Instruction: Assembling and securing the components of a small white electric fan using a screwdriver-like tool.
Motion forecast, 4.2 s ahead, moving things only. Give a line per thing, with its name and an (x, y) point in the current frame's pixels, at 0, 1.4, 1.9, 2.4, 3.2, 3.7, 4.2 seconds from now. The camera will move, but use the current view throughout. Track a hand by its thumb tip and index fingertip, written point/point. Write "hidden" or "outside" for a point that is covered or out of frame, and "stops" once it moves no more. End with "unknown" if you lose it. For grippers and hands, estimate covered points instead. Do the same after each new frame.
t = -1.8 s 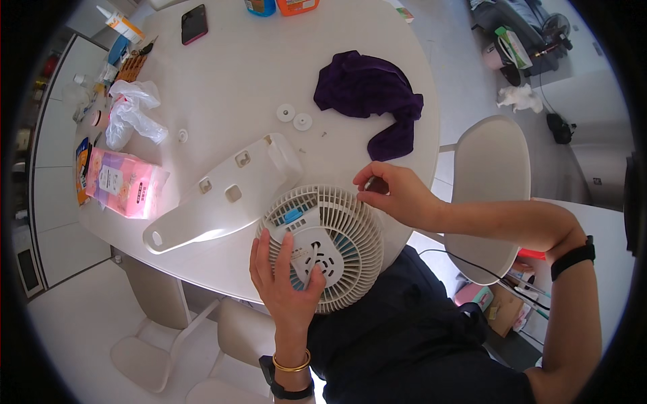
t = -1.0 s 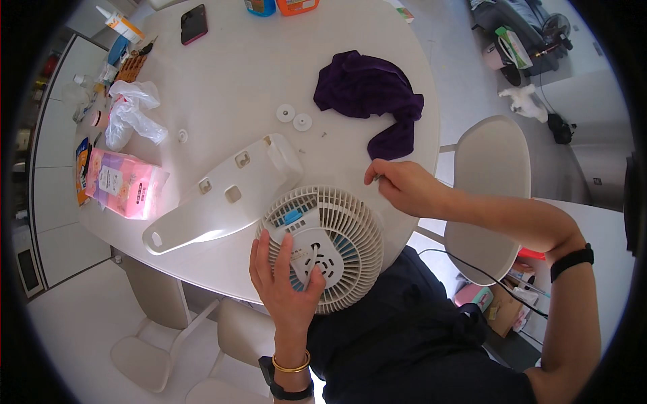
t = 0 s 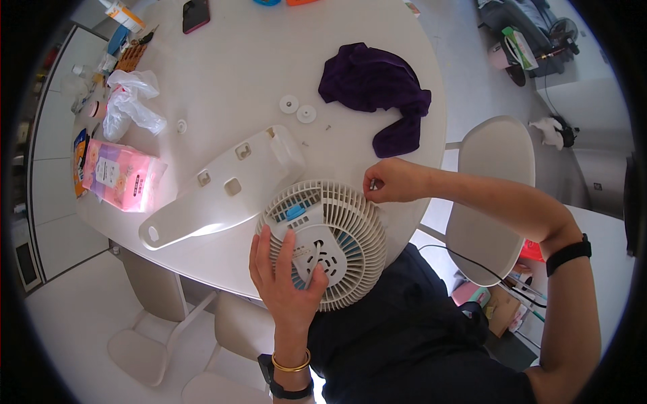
small metal screwdriver tool: (373, 186) (374, 198) (376, 195) (372, 196) (375, 191) (379, 186) (365, 129)
right hand: (369, 199)/(371, 194) (372, 205)/(379, 201) (373, 204)/(379, 199) (376, 203)/(373, 191) (374, 200)/(361, 187) (375, 199)/(355, 190) (358, 136)/(344, 130)

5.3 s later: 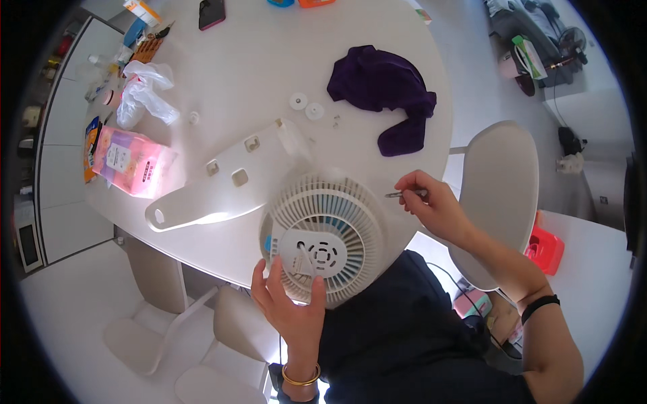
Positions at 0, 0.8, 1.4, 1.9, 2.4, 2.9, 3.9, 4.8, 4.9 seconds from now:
white round fan head: (322, 240) (337, 246) (332, 244) stops
small metal screwdriver tool: (406, 194) (381, 182) (351, 193) (339, 194) (339, 183) (338, 188) (358, 193) (354, 179) (354, 183)
left hand: (319, 280)/(278, 260) (360, 280)/(329, 253) (360, 276)/(331, 250) (352, 271)/(319, 240) unknown
right hand: (402, 192)/(396, 192) (382, 189)/(377, 182) (364, 201)/(351, 188) (354, 199)/(342, 190) (344, 188)/(347, 176) (350, 196)/(345, 183) (366, 196)/(346, 187) (357, 187)/(364, 177) (360, 192)/(368, 180)

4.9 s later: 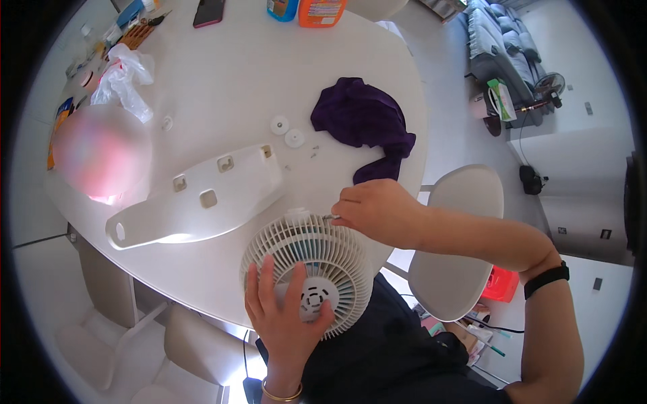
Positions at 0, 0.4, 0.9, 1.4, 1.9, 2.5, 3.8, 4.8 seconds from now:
left hand: (320, 299)/(301, 267) (320, 300)/(299, 268) (317, 306)/(294, 269) (322, 298)/(303, 265) (323, 295)/(306, 262) (327, 293)/(311, 258) (330, 291)/(315, 256) (318, 294)/(303, 258)
right hand: (337, 226)/(346, 216) (340, 223)/(339, 214) (345, 225)/(339, 218) (340, 236)/(340, 230) (337, 227)/(351, 225) (337, 211)/(353, 230) (345, 221)/(358, 220) (341, 229)/(347, 229)

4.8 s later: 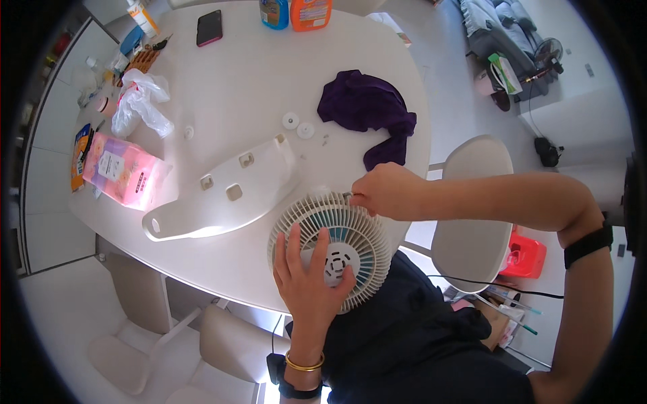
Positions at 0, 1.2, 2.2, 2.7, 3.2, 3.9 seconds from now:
right hand: (356, 204)/(363, 205) (354, 209)/(347, 198) (344, 205)/(342, 199) (359, 194)/(353, 188) (353, 208)/(349, 200) (351, 202)/(348, 202)

